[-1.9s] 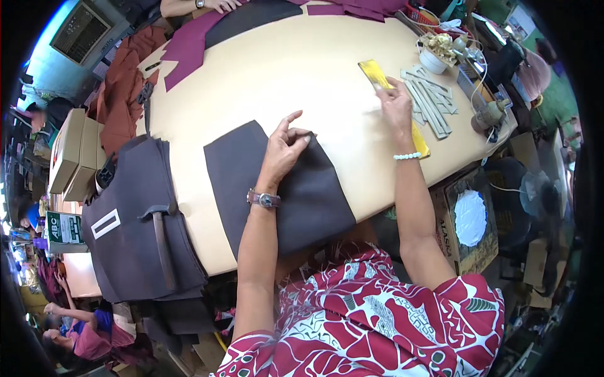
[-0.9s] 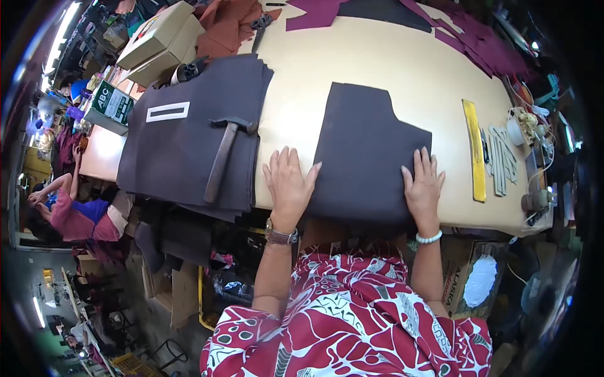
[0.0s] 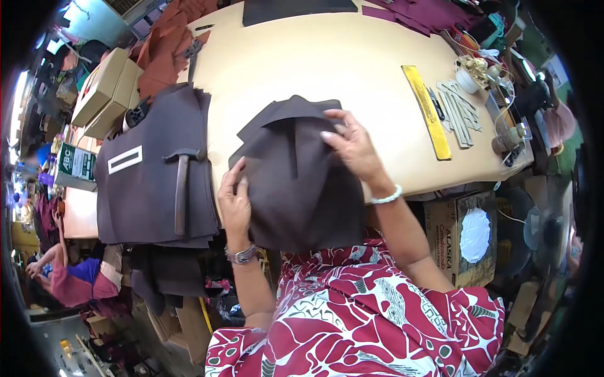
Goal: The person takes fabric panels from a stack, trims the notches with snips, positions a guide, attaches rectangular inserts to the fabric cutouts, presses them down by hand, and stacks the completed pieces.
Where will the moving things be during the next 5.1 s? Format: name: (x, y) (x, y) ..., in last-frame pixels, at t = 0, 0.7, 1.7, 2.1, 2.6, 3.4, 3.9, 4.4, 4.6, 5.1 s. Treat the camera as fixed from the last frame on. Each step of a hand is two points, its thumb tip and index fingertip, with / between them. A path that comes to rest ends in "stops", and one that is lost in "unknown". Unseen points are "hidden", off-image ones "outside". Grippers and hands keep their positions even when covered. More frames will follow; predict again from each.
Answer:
dark brown fabric panel: (297, 179) (337, 168) (343, 153) (339, 167) stops
yellow guide strip: (428, 110) (428, 110) (428, 110) (428, 110) (430, 104) (334, 150) (336, 149) (334, 145) (331, 138) (327, 137)
left hand: (245, 179)/(242, 160) (250, 183)/(236, 159) (274, 135)/(252, 118) (273, 147)/(249, 128) (283, 156)/(256, 129) (256, 157)/(245, 140) (280, 180)/(262, 159) (278, 176)/(268, 156) (275, 168)/(265, 148) (275, 171)/(268, 152)
right hand: (324, 135)/(325, 118) (411, 144)/(418, 120) (393, 95)/(403, 84) (423, 156)/(436, 136) (444, 133)/(450, 134) (397, 141)/(409, 124) (403, 143)/(410, 128) (402, 141)/(403, 126) stops

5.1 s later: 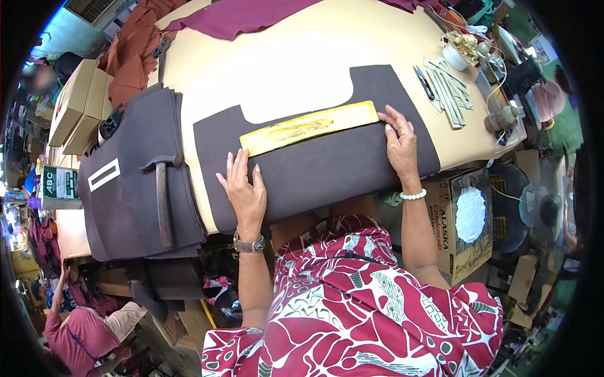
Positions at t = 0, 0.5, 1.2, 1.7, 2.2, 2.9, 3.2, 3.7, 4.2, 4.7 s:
white rectangular slotted insert: hidden hidden hidden hidden hidden hidden (450, 99) (447, 99) (440, 67) (318, 148)
left hand: (255, 169)/(246, 150) (255, 168)/(247, 151) (256, 169)/(248, 151) (256, 169)/(249, 152) (256, 168)/(249, 153) (270, 157)/(266, 141) (268, 158)/(265, 141) (267, 156)/(265, 142) (270, 149)/(267, 144) (264, 148)/(263, 141)
right hand: (389, 127)/(387, 108) (386, 127)/(381, 113) (381, 130)/(376, 120) (380, 132)/(376, 119) (377, 131)/(375, 121) (421, 108)/(422, 103) (462, 117)/(464, 114) (462, 118)/(464, 114) (468, 103)/(469, 88) (354, 128)/(357, 112)

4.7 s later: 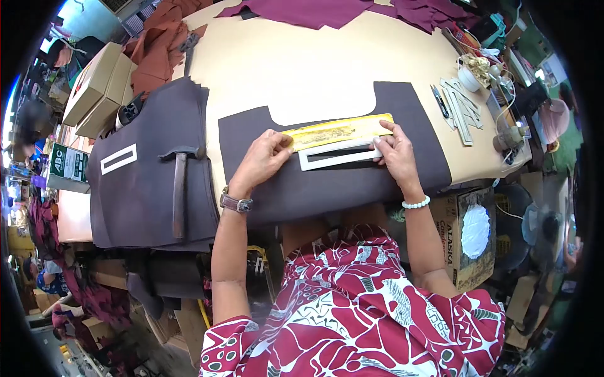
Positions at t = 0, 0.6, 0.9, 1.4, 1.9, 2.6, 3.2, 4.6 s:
dark brown fabric panel: (332, 177) (332, 177) (332, 177) (332, 177) (332, 177) (332, 177) (330, 174) (146, 190)
yellow guide strip: (335, 131) (334, 132) (336, 131) (335, 131) (335, 131) (337, 129) (435, 111) (439, 114)
white rectangular slotted insert: (340, 155) (337, 155) (338, 155) (335, 153) (335, 155) (334, 157) (329, 158) (112, 162)
left hand: (290, 149)/(289, 142) (297, 160)/(290, 142) (299, 160)/(292, 143) (299, 171)/(306, 160) (289, 180)/(304, 160) (275, 167)/(256, 149) (255, 170)/(244, 157) unknown
right hand: (377, 138)/(380, 124) (378, 142)/(386, 126) (378, 144)/(387, 129) (365, 145)/(372, 149) (338, 173)/(355, 142) (359, 139)/(357, 124) (417, 127)/(425, 130) (196, 123)/(197, 99)

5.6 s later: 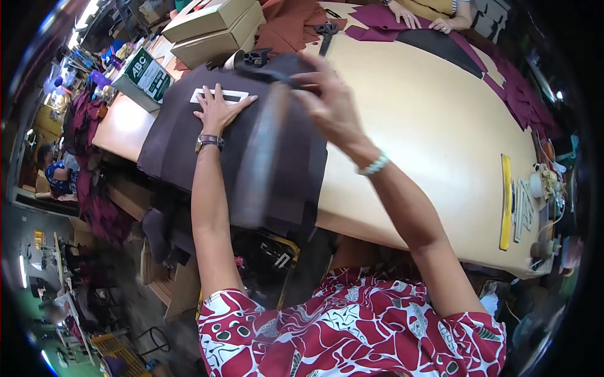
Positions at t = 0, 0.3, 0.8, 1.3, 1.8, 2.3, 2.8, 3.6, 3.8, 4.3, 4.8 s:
hammer: (264, 141) (264, 125) (287, 143) stops
dark brown fabric panel: hidden hidden hidden (200, 231) (198, 234) (207, 231) (314, 189) (476, 100) (450, 142) (442, 175) (420, 164)
left hand: (253, 101)/(216, 86) (254, 100)/(217, 83) (170, 143)/(150, 139) (241, 245)/(225, 239) (224, 242)/(223, 242) (177, 205)/(176, 200) (372, 110)/(367, 102) (417, 77)/(438, 64) (392, 154)/(414, 143) (419, 186)/(409, 176) (406, 112)/(396, 124)
right hand: (298, 91)/(303, 53) (296, 98)/(296, 71) (318, 159)/(325, 125) (340, 216)/(340, 189) (338, 217)/(337, 191) (321, 203)/(324, 176) (367, 122)/(359, 108) (543, 139)/(543, 124) (503, 204)/(506, 192) (508, 208)/(510, 199) (423, 171)/(413, 151)

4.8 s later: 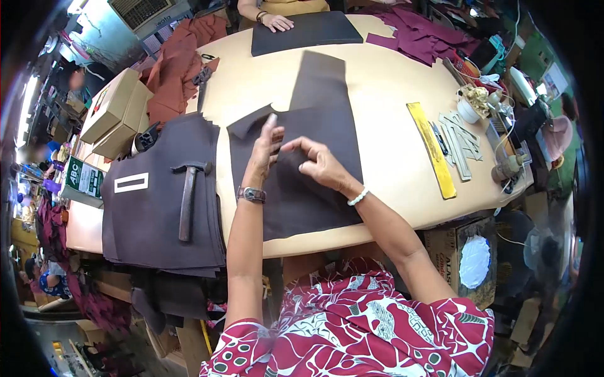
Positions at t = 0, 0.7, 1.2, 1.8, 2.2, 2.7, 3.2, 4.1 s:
dark brown fabric panel: (307, 160) (301, 172) (328, 178) (323, 175) (320, 169) (320, 168) (315, 164) (312, 167)
left hand: (271, 118)/(280, 129) (264, 164)/(263, 157) (294, 165)/(293, 154) (289, 123)/(295, 112) (285, 114)/(282, 101) (287, 160)/(282, 143) (278, 163)/(276, 143) (278, 172)/(274, 151)
right hand: (306, 168)/(287, 153) (327, 132)/(336, 120) (359, 145)/(380, 126) (351, 142)/(369, 122) (350, 139)/(368, 121) (350, 139)/(369, 119) (343, 137)/(367, 115) (338, 139)/(365, 115)

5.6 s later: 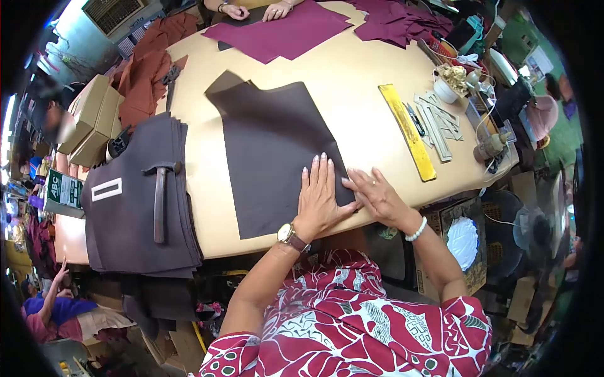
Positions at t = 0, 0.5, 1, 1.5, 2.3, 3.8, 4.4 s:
dark brown fabric panel: (278, 156) (283, 161) (288, 185) (302, 192) (301, 189) (297, 190) (302, 193)
black thread snips: (415, 121) (415, 121) (415, 121) (412, 111) (358, 142) (347, 142) (391, 133)
left hand: (358, 205)/(328, 161) (359, 204)/(328, 161) (353, 191)/(348, 176) (331, 145)/(327, 131) (332, 142)/(333, 139) (332, 144)/(327, 122) (332, 140)/(330, 119)
right hand: (360, 196)/(350, 171) (323, 102)/(321, 79) (339, 158)/(341, 126) (417, 117)/(420, 115) (355, 141)/(349, 134) (349, 144)/(354, 123) (389, 133)/(401, 121)

